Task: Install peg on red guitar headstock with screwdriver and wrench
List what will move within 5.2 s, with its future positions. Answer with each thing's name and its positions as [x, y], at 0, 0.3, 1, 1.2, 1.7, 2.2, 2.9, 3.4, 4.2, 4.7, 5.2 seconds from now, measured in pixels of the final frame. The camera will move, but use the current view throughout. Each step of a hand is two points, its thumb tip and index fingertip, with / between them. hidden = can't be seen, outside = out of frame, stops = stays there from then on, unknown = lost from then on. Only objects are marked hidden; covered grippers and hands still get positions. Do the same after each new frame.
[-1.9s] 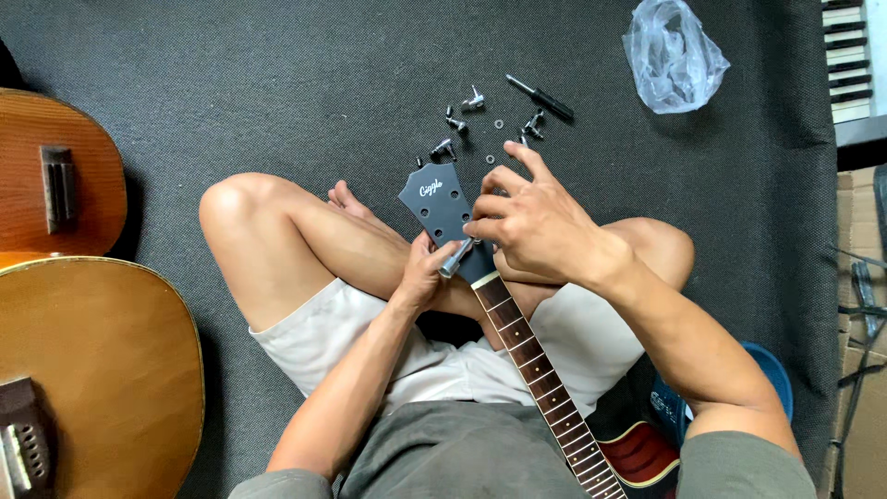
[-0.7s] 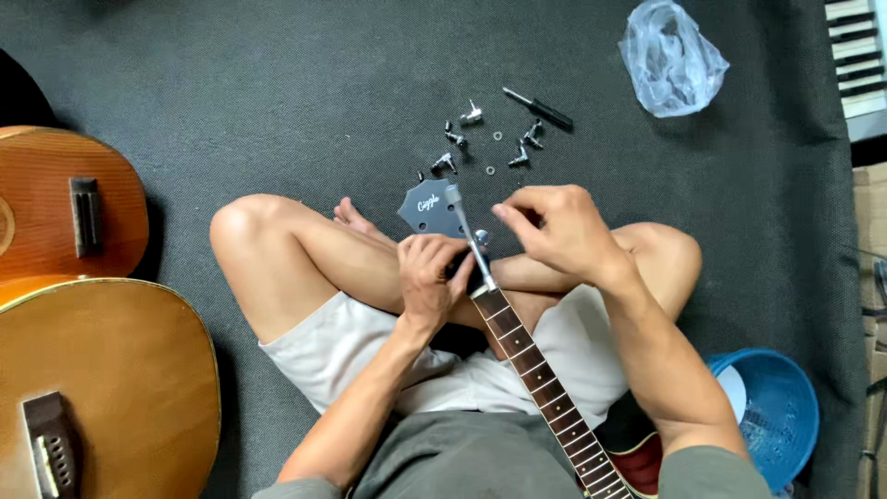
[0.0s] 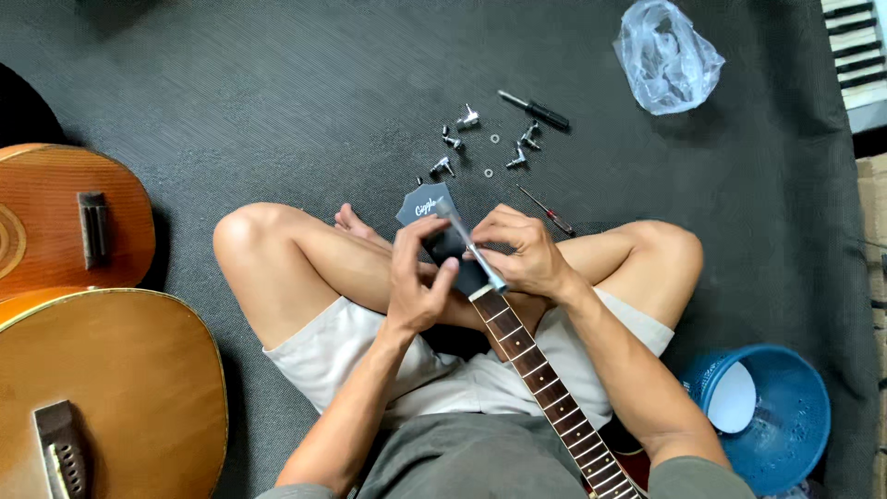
silver T-handle socket wrench: [470, 245] [469, 243] [465, 221] [502, 240] [483, 269] [469, 245] [471, 245] [471, 246] [469, 244] [484, 224] [494, 223]
left hand: [455, 262]/[444, 228] [464, 284]/[454, 240] [471, 227]/[474, 210] [486, 247]/[498, 244] [490, 271]/[505, 266] [478, 260]/[469, 239] [474, 250]/[477, 245] [462, 235]/[480, 246] [483, 232]/[491, 218] [465, 256]/[476, 231] [470, 262]/[480, 235]
right hand: [468, 252]/[465, 250] [464, 247]/[471, 249] [460, 258]/[466, 251] [471, 255]/[476, 250] [470, 261]/[470, 251] [466, 259]/[473, 253] [465, 251]/[475, 252] [466, 255]/[486, 257] [468, 253]/[482, 261] stops

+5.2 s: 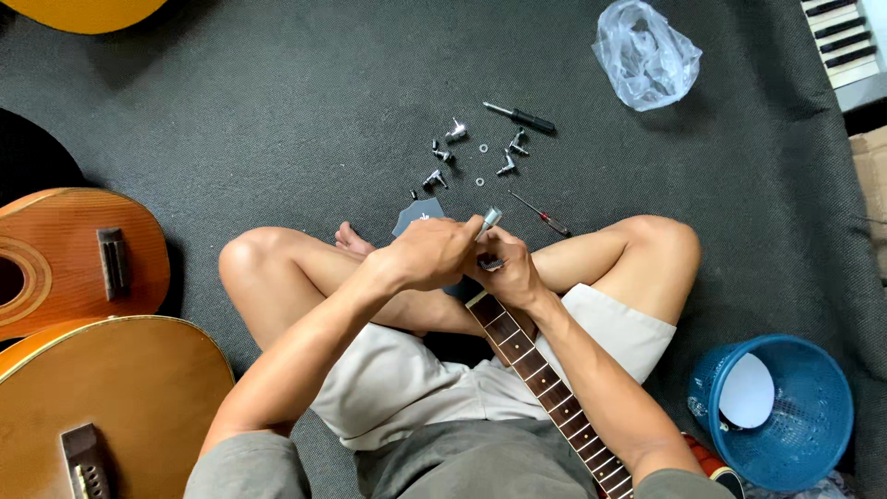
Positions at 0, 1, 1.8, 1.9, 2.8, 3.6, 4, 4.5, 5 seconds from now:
silver T-handle socket wrench: [484, 227] [451, 263] [452, 265] [453, 266] [453, 263] [451, 262] [451, 259] [460, 236] [462, 255]
left hand: [462, 267]/[471, 240] [417, 248]/[426, 238] [470, 259]/[458, 254] [471, 259]/[459, 257] [472, 261]/[458, 257] [470, 262]/[458, 258] [471, 258]/[460, 257] [470, 263]/[459, 261] [465, 257]/[456, 254]
right hand: [462, 261]/[473, 263] [457, 252]/[455, 245] [465, 253]/[464, 253] [468, 254]/[465, 254] [477, 257]/[469, 256] [477, 259]/[465, 255] [478, 264]/[463, 252] [474, 254]/[476, 246] [459, 250]/[470, 249]

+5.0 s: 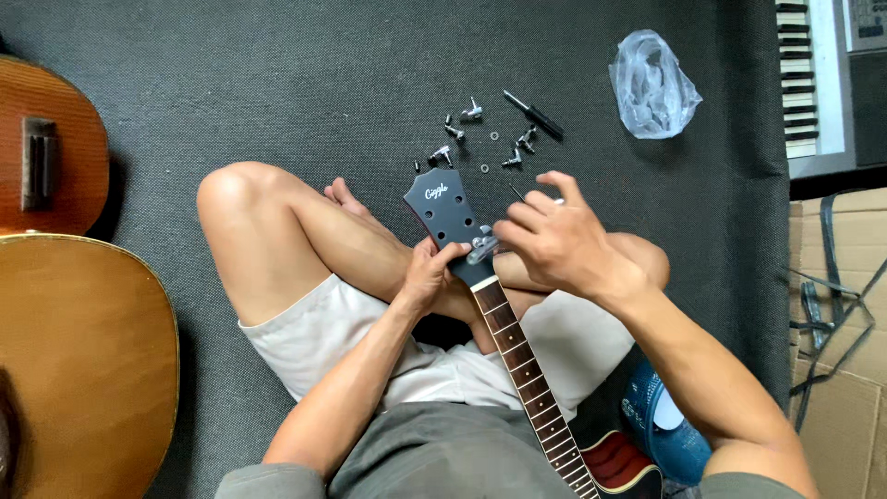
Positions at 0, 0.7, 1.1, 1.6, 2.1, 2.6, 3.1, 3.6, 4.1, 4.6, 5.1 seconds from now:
silver T-handle socket wrench: [499, 238] [478, 248] [478, 249] [475, 248] [473, 243] [470, 236] [498, 239] [490, 238] [484, 248] [475, 245] [472, 233]
right hand: [498, 232]/[508, 234] [486, 236]/[492, 233] [485, 237]/[493, 232] [484, 240]/[497, 235] [492, 235]/[496, 238] [499, 239]/[492, 240] [506, 227]/[509, 231] [495, 229]/[487, 233] [487, 236]/[494, 234] [487, 238]/[496, 235] [498, 244]/[487, 225]

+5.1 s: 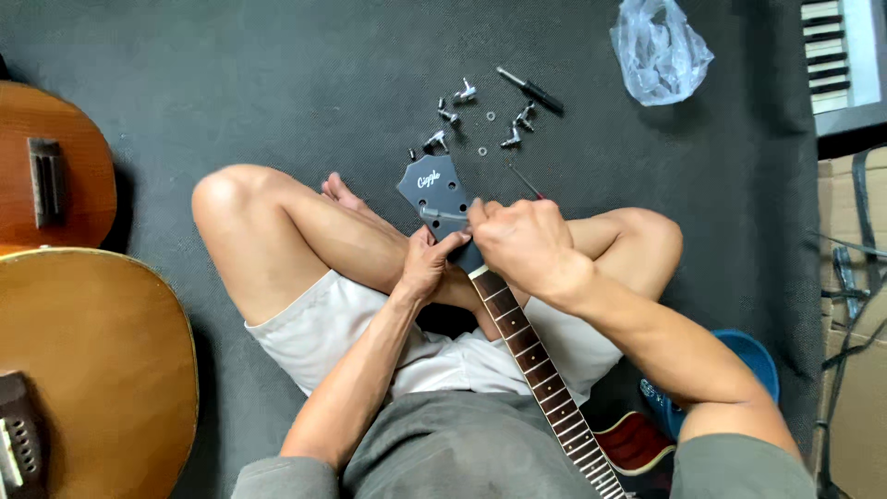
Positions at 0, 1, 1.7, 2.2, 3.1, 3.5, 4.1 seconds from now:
right hand: [492, 229]/[480, 210] [473, 226]/[482, 213] [479, 220]/[490, 222] [484, 225]/[498, 223] [476, 219]/[482, 215] [480, 222]/[486, 221] [473, 229]/[497, 231]

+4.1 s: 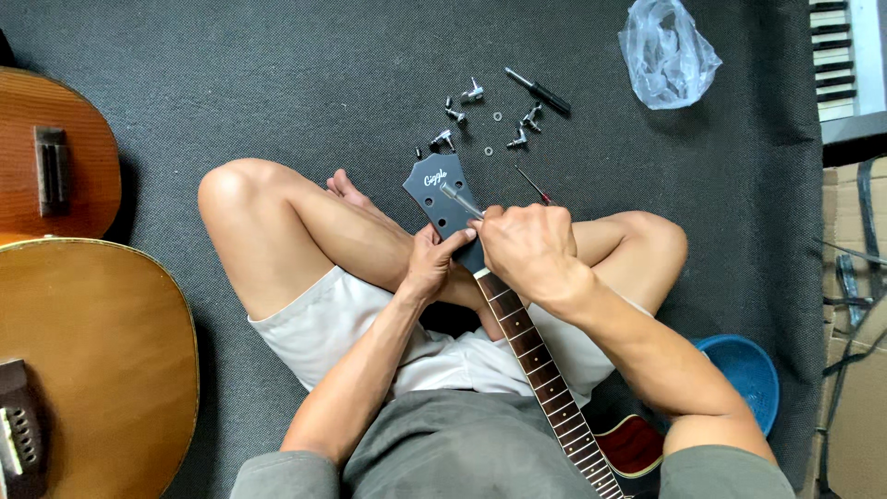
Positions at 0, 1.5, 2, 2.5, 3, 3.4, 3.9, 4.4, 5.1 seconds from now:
silver T-handle socket wrench: [475, 212] [484, 242] [472, 233] [468, 225] [471, 220] [486, 219] [484, 227] [473, 230] [491, 219]
right hand: [479, 226]/[503, 230] [473, 226]/[468, 220] [476, 223]/[483, 213] [490, 216]/[492, 220] [496, 223]/[497, 224] [499, 209]/[498, 206] [490, 224]/[488, 216] [489, 224]/[497, 217] [499, 202]/[509, 206]

